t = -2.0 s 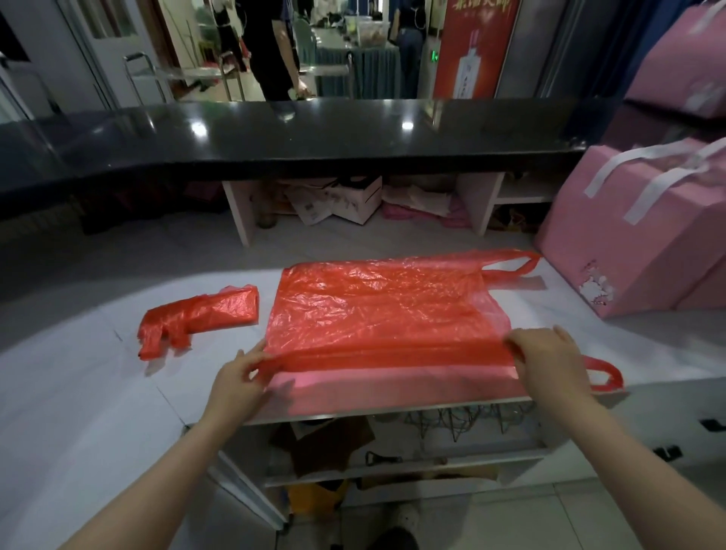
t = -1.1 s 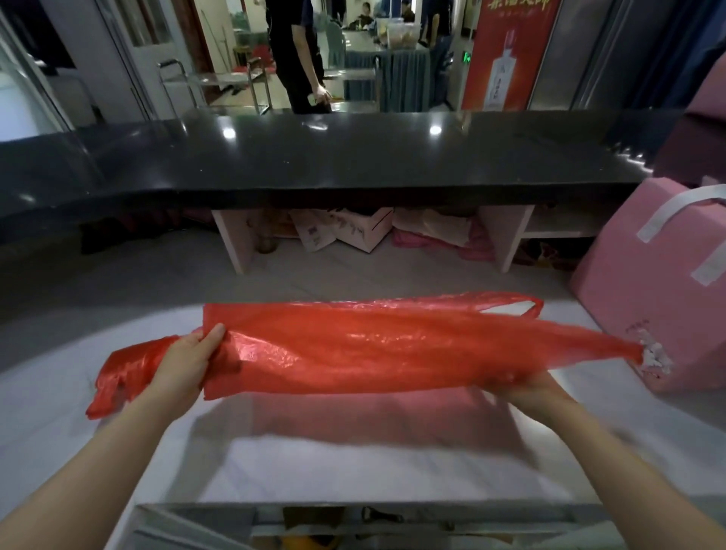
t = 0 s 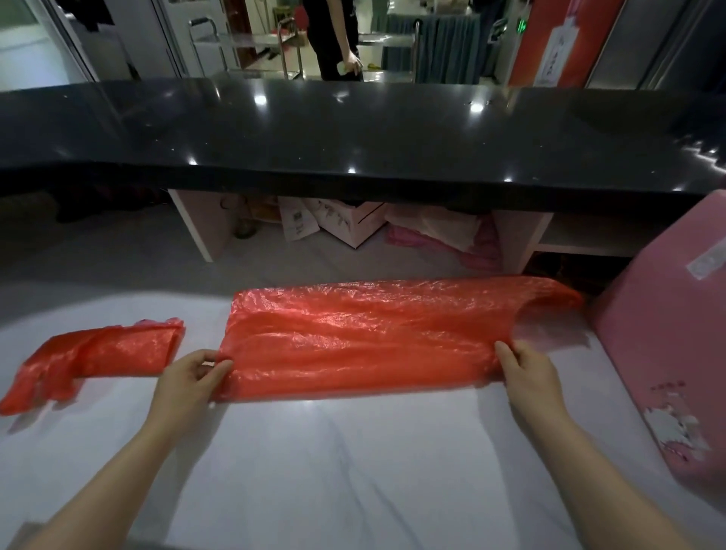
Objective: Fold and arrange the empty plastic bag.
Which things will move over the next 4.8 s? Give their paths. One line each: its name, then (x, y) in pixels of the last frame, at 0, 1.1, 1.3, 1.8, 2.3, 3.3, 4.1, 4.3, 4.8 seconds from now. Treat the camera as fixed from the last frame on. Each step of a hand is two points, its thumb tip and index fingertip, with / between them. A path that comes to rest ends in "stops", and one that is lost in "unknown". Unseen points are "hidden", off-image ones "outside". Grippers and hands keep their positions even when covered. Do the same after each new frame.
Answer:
large red plastic bag: (369, 338) (362, 342) (358, 345) (361, 340) (356, 338) (349, 330) (350, 350) (357, 353) (352, 385)
left hand: (229, 363)/(230, 362) (203, 360)/(212, 342) (200, 373)/(208, 347) (193, 366)/(204, 345) (236, 355)/(231, 332) (286, 336)/(263, 296) (318, 343)/(300, 301) (313, 336)/(305, 304) (255, 366)/(262, 332)
right hand: (499, 342)/(497, 364) (489, 350)/(487, 356) (478, 355)/(482, 345) (509, 357)/(495, 326) (476, 386)/(476, 352) (447, 322)/(441, 310) (363, 323)/(369, 289) (400, 319)/(407, 288) (433, 327)/(460, 309)

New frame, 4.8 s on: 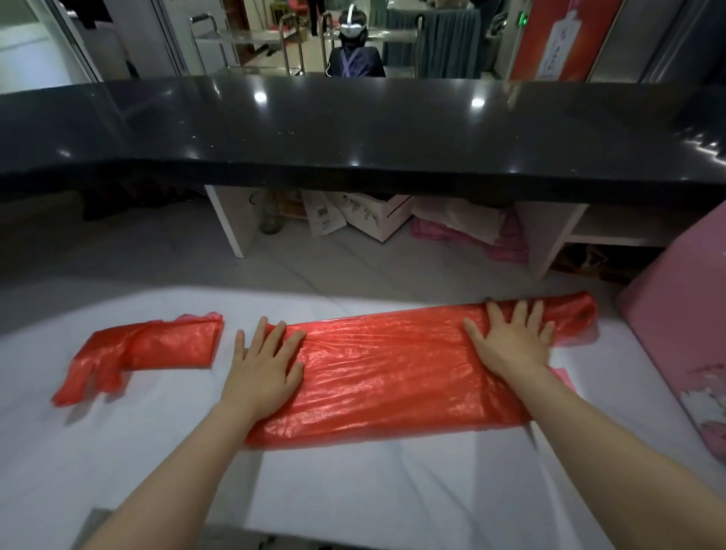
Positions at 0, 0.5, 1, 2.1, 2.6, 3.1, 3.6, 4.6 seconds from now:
large red plastic bag: (391, 374) (351, 399) (379, 401) (401, 394) (401, 394) (402, 392) (401, 411) (396, 405)
left hand: (300, 357)/(300, 324) (261, 415)/(247, 377) (283, 462)/(293, 435) (320, 487)/(334, 482) (334, 437)/(326, 455) (349, 463)/(347, 420) outside/(371, 463) (331, 450)/(326, 436)
right hand: (468, 318)/(491, 300) (383, 416)/(395, 375) (400, 493)/(406, 438) (474, 506)/(461, 523) (475, 485)/(478, 514) (468, 481)/(477, 513) outside/(457, 481) (469, 469)/(466, 486)

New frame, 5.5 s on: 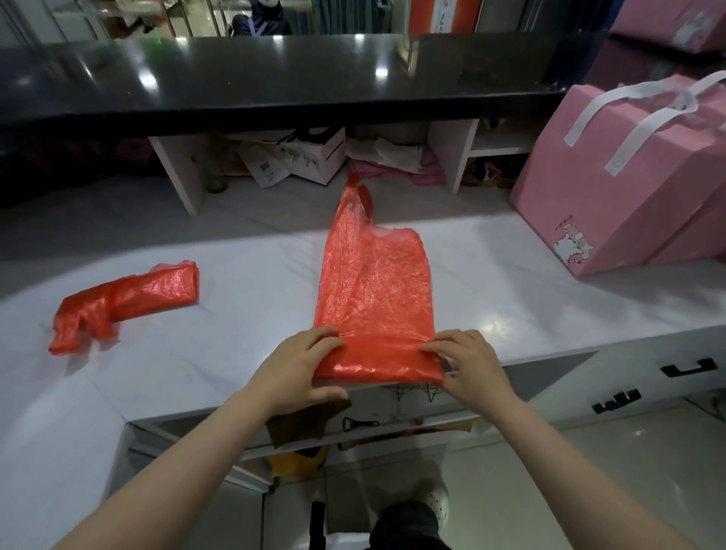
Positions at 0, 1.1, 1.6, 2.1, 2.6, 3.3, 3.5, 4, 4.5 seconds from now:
large red plastic bag: (375, 304) (375, 311) (372, 306) (372, 320) (372, 318) (375, 345) (377, 335) (375, 337) (374, 328)
left hand: (350, 393)/(344, 338) (355, 382)/(352, 331) (335, 329)/(331, 321) (325, 341)/(326, 316) (327, 341)/(327, 343) (347, 390)/(347, 336) (332, 345)/(333, 331) (338, 339)/(348, 312) (329, 318)/(319, 299)
right hand: (423, 371)/(421, 346) (421, 382)/(418, 333) (426, 325)/(430, 329) (404, 373)/(415, 318) (428, 331)/(429, 342) (425, 384)/(419, 351) (431, 335)/(432, 336) (410, 363)/(411, 334) (416, 317)/(434, 317)

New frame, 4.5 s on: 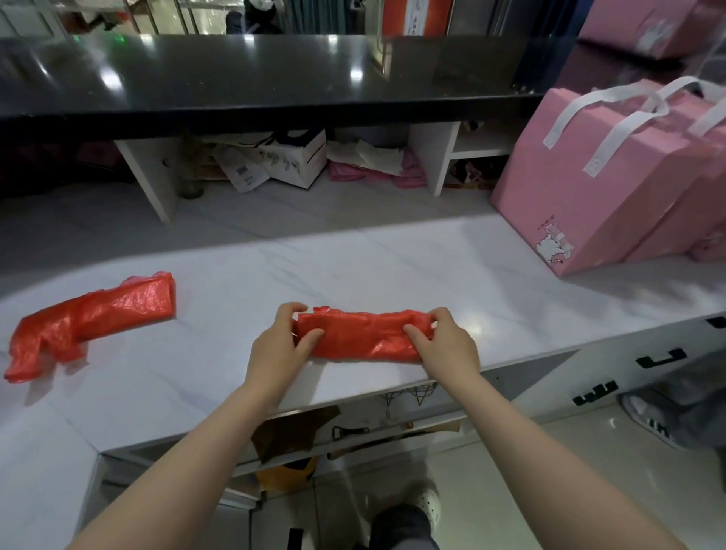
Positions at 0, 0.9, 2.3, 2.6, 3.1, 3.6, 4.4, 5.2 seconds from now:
large red plastic bag: (364, 336) (343, 379) (96, 311) (108, 328) (284, 330) outside outside outside
small folded red plastic bag: (93, 315) (93, 315) (93, 315) (92, 353) (273, 359) outside outside outside
left hand: (318, 328)/(307, 308) (315, 399)/(327, 356) (111, 350)/(48, 318) (107, 370)/(72, 329) (240, 359)/(249, 340) (708, 453)/(723, 427) outside outside
right hand: (407, 323)/(425, 322) (391, 371)/(361, 360) (126, 351)/(102, 299) (167, 338)/(126, 314) (343, 334)/(319, 319) outside outside outside

